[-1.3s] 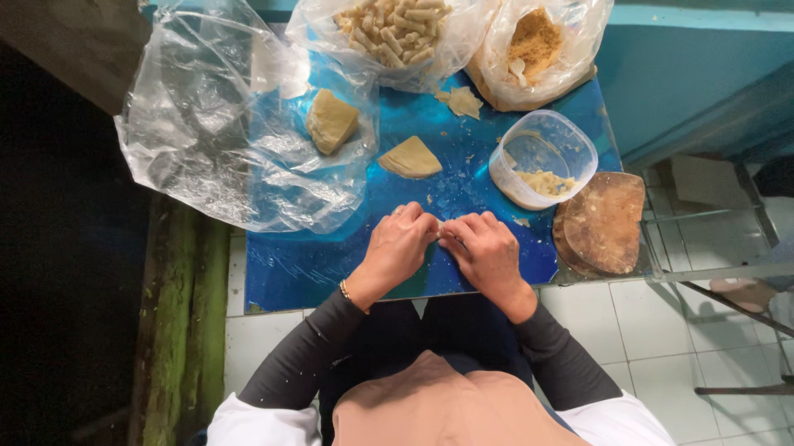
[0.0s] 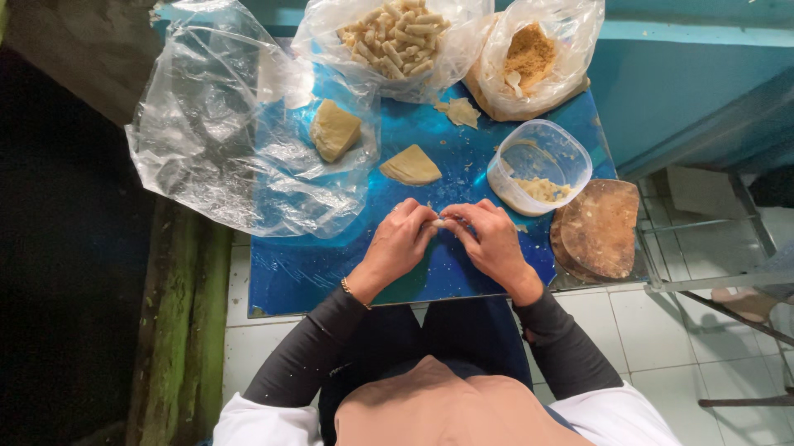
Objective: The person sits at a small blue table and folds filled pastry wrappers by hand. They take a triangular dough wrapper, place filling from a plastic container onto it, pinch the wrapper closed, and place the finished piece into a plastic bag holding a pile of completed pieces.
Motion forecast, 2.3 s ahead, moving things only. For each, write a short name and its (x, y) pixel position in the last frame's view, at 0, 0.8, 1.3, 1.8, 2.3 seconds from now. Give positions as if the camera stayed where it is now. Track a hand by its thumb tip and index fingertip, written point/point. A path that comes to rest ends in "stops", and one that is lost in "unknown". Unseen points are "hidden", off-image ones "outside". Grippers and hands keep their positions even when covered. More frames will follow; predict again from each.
thin triangular dough wrapper: (411, 166) (411, 166) (405, 166) (405, 165) (449, 124)
left hand: (435, 227)/(432, 220) (421, 211)/(422, 208) (416, 213)/(415, 207) (403, 205)/(405, 192) (406, 210)/(414, 182)
right hand: (443, 226)/(444, 211) (423, 22)/(421, 16) (419, 164)/(420, 160) (417, 173)/(420, 164) (454, 130)/(449, 124)

